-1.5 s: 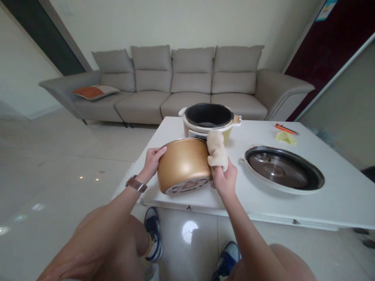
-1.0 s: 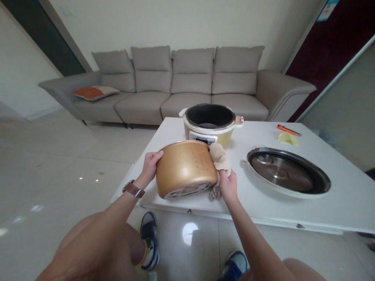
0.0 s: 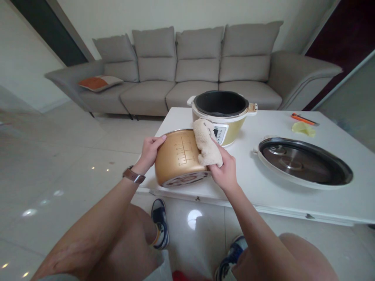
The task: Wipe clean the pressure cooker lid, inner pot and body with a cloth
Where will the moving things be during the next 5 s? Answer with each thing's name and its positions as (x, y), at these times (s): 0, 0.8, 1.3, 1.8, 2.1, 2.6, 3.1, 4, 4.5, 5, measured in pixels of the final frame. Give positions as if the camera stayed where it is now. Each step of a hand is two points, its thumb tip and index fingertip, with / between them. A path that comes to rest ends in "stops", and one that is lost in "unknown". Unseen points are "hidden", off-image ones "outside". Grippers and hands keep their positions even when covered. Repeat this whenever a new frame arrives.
gold inner pot: (180, 158) (184, 158) (185, 158) (187, 159) (188, 159) (191, 158) stops
beige and grey cloth: (207, 144) (220, 148) (211, 144) (221, 146) (222, 147) (226, 144) (225, 145) (224, 145) (225, 144) (230, 141)
left hand: (167, 137)/(158, 150) (165, 139)/(156, 152) (167, 140)/(159, 153) (165, 141)/(158, 154) (165, 140)/(158, 154) (166, 142)/(160, 155) (171, 140)/(166, 151) (170, 141)/(165, 153) (171, 142)/(165, 152) (174, 142)/(169, 151)
right hand: (209, 161)/(207, 141) (222, 152)/(217, 151) (211, 160)/(210, 142) (218, 152)/(215, 148) (221, 153)/(216, 150) (224, 151)/(221, 150) (225, 150)/(220, 149) (222, 150)/(219, 149) (224, 150)/(220, 149) (227, 151)/(224, 148)

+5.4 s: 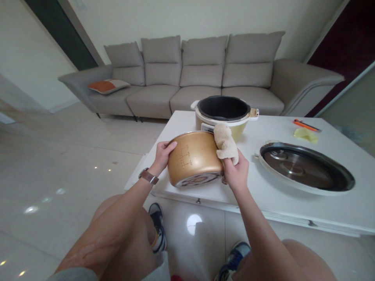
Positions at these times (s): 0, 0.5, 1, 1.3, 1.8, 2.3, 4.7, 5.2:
left hand: (178, 143)/(171, 153) (176, 144)/(169, 154) (175, 145)/(168, 155) (174, 145)/(168, 156) (176, 141)/(170, 152) (171, 139)/(164, 152) unknown

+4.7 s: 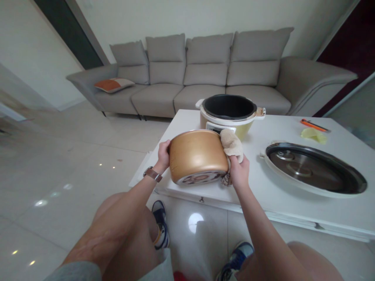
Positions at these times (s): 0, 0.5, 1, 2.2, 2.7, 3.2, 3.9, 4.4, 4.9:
beige and grey cloth: (231, 146) (231, 148) (234, 149) (224, 144) (231, 144) (233, 146) (224, 142) (228, 144) (237, 146)
right hand: (229, 152)/(226, 148) (230, 154)/(227, 150) (233, 153)/(229, 151) (224, 160)/(224, 144) (227, 154)/(227, 148) (233, 152)/(229, 148) (223, 156)/(222, 145) (225, 153)/(225, 147) (236, 151)/(233, 149)

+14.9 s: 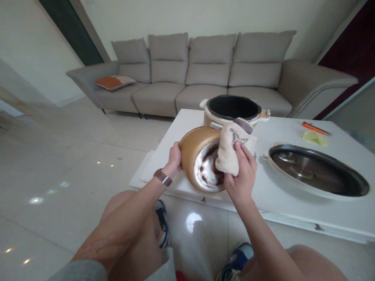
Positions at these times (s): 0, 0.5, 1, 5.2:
gold inner pot: hidden hidden (200, 156) (209, 165)
beige and grey cloth: (234, 146) (219, 160) (229, 153) (164, 131)
right hand: (228, 166)/(232, 145) (205, 182)/(202, 164) (220, 174)/(220, 155) (214, 135)/(222, 145)

